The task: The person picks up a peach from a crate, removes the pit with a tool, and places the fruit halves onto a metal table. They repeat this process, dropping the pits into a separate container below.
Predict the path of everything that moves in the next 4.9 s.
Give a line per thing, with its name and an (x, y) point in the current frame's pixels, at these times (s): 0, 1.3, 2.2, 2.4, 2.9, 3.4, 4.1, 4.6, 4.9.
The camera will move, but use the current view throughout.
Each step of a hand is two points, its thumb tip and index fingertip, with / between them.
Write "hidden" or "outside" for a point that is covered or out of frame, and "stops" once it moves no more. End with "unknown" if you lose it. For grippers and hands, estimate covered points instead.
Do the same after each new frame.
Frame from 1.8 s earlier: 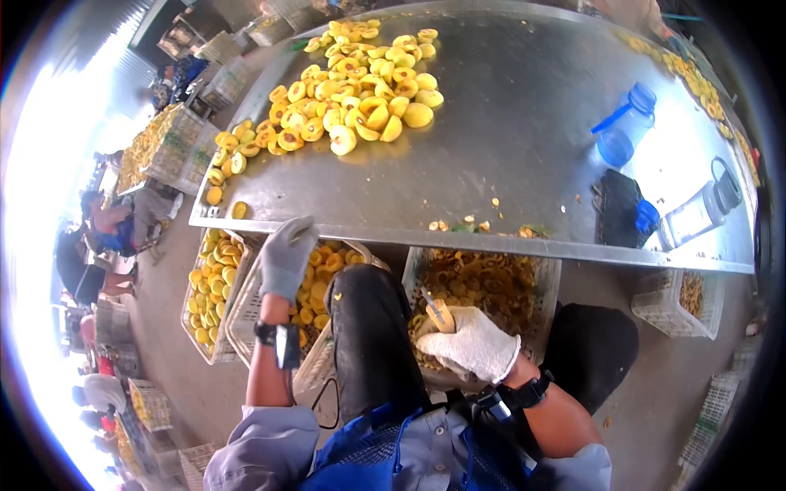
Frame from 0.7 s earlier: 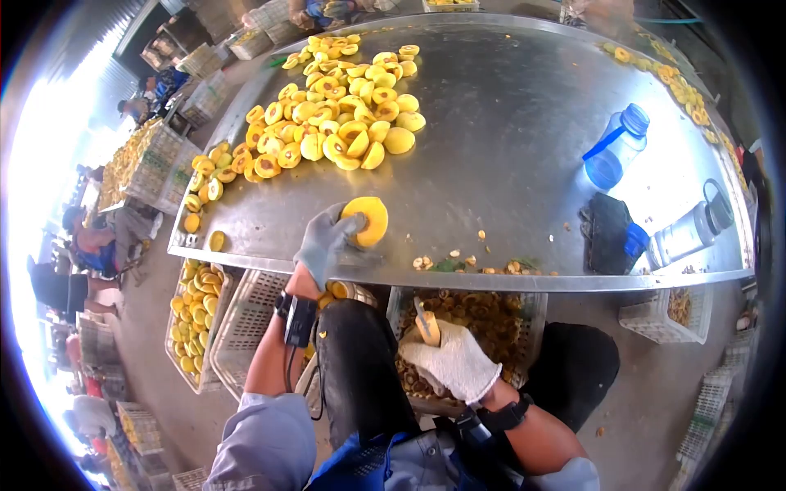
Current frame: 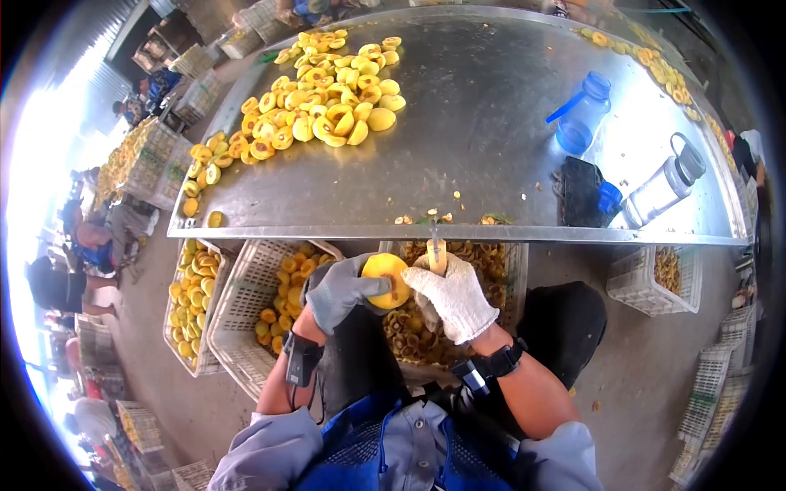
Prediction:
wooden-handled pitting tool: (436, 253) (414, 280) (416, 289) (407, 294) (411, 300) (411, 299) (412, 305) (405, 301) (408, 310)
yellow peach half: (384, 281) (382, 255) (389, 270) (382, 276) (387, 280) (387, 283) (384, 282) (378, 281) (386, 284)
left hand: (390, 284)/(395, 263) (390, 263)/(364, 229) (405, 293)/(383, 249) (404, 297)/(381, 245) (411, 296)/(382, 249) (409, 296)/(379, 254) (406, 295)/(380, 256) (401, 294)/(372, 257) (403, 295)/(383, 258)
right hand: (407, 273)/(414, 278) (394, 310)/(402, 317) (397, 316)/(399, 319) (388, 322)/(392, 323) (390, 324)/(397, 325) (397, 321)/(400, 312) (390, 329)/(393, 324) (390, 316)/(391, 309) (383, 332)/(383, 324)

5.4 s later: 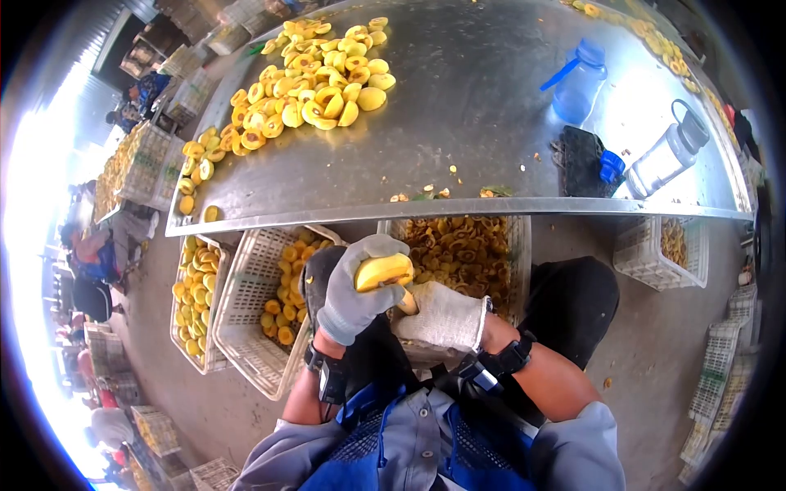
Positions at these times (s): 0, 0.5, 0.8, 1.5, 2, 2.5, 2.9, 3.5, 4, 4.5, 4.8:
wooden-handled pitting tool: (405, 298) (401, 300) (397, 299) (398, 279) (384, 262) (392, 236) (386, 255) (390, 256) (389, 247) (388, 262) (382, 278)
yellow peach half: (384, 273) (386, 273) (383, 271) (328, 254) hidden hidden hidden hidden hidden hidden hidden
yellow peach half: hidden hidden hidden hidden hidden hidden (310, 146) (299, 167) (351, 229) (372, 249) (365, 263)
left hand: (400, 295)/(393, 253) (392, 290)/(405, 256) (398, 280)/(407, 252) (302, 241)/(330, 223) (297, 158)/(287, 138) (301, 124)/(289, 103) (316, 157)/(305, 140) (315, 169)/(301, 149) (309, 205)/(355, 183) (355, 219)/(377, 203) (364, 228)/(394, 229)
right hand: (400, 324)/(398, 319) (399, 337)/(404, 334) (393, 330)/(397, 328) (389, 321)/(389, 325) (367, 294)/(372, 297) (368, 256)/(373, 262) (368, 281)/(373, 282) (379, 284)/(386, 285) (380, 270)/(390, 266) (386, 283)/(397, 281) (386, 302)/(390, 305)

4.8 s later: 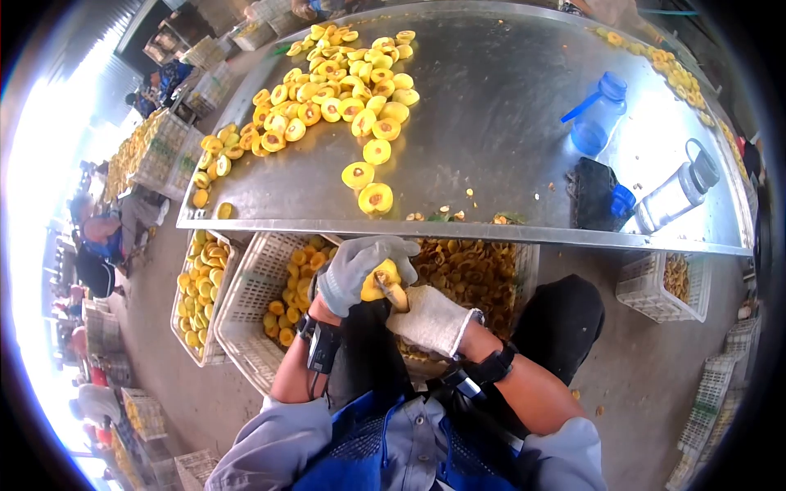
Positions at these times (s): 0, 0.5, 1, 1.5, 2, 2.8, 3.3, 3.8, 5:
yellow peach half: (381, 280) (380, 282) (384, 286) (389, 289) (389, 290) (389, 283) (388, 284) (391, 286) (371, 296)
left hand: (384, 248)/(411, 249) (381, 254)/(407, 257) (393, 263)/(403, 269) (401, 263)/(412, 273) (400, 268)/(410, 277) (392, 256)/(406, 266) (393, 257)/(408, 272) (407, 261)/(410, 273) (395, 288)/(411, 280)
right hand: (396, 318)/(400, 320) (392, 331)/(395, 332) (390, 327)/(396, 325) (389, 334)/(396, 332) (391, 334)/(394, 332) (387, 332)/(396, 331) (399, 320)/(403, 317) (404, 314)/(408, 316) (406, 309)/(407, 309)

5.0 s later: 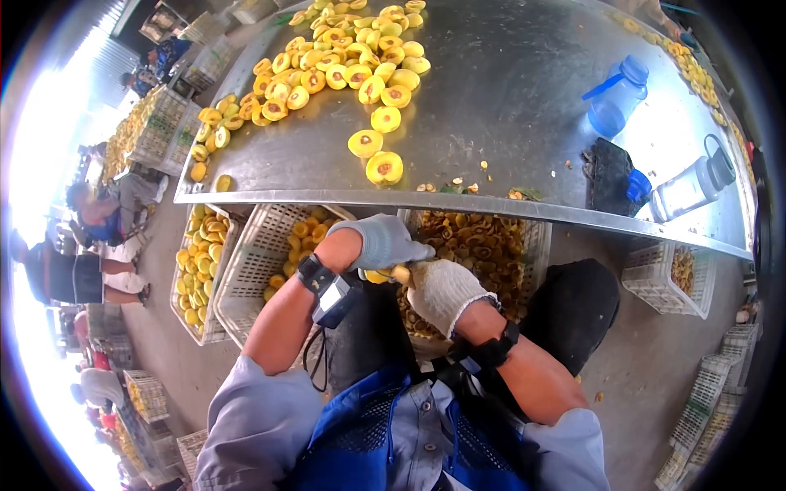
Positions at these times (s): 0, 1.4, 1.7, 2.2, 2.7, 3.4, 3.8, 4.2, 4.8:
wooden-handled pitting tool: (400, 274) (416, 256) (422, 246) (424, 250) (419, 267) (408, 287) (420, 273) (386, 317) (396, 294)
yellow peach half: (384, 168) (391, 167) (393, 167) (393, 228) (379, 250) (348, 282) (367, 293) (367, 310) (361, 312)
left hand: (405, 264)/(422, 255) (393, 169)/(379, 151) (398, 171)/(388, 153) (392, 232)/(387, 205) (374, 242)/(374, 226) (364, 282)/(351, 239) (379, 293)/(362, 251) (375, 313)/(368, 277) (375, 308)/(364, 282)
right hand: (417, 287)/(418, 286) (411, 282)/(422, 278) (413, 272)/(420, 268) (409, 270)/(420, 266) (394, 295)/(399, 295) (396, 310)/(401, 303) (401, 302)/(401, 294) (363, 342)/(361, 320) (378, 327)/(373, 309)

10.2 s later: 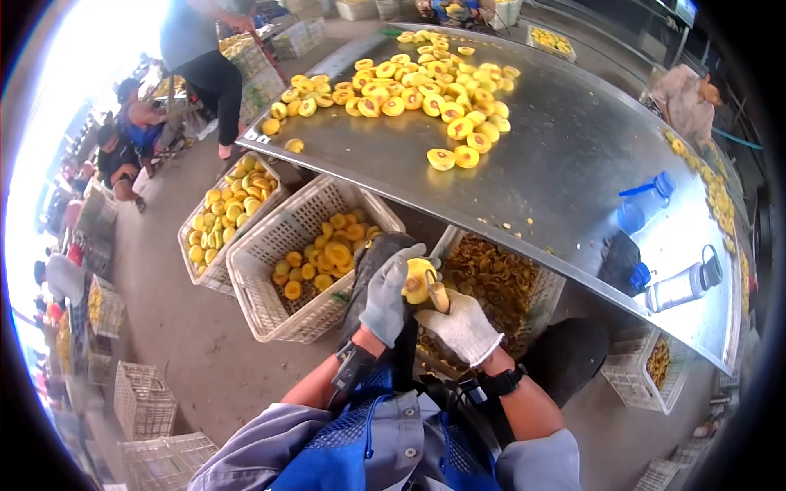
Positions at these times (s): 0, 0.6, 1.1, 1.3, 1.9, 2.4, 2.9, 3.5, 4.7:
wooden-handled pitting tool: (437, 293) (432, 303) (432, 310) (433, 313) (434, 317) (434, 319) (436, 314) (437, 314) (473, 273)
yellow peach half: (418, 280) (422, 274) (424, 278) (424, 279) (438, 294) (442, 299) (442, 290) (450, 297) hidden
left hand: (399, 259)/(421, 248) (433, 274)/(429, 249) (439, 278)/(438, 257) (441, 279)/(445, 262) (453, 280)/(452, 277) (456, 283)/(461, 281) (453, 278)/(463, 274) (462, 276)/(468, 280) (439, 152)/(431, 138)
right hand: (420, 314)/(428, 304) (419, 317)/(422, 315) (405, 334)/(415, 335) (410, 338)/(420, 340) (413, 347)/(422, 348) (417, 352)/(427, 352) (421, 348)/(430, 347) (419, 348)/(430, 348) (447, 300)/(441, 304)

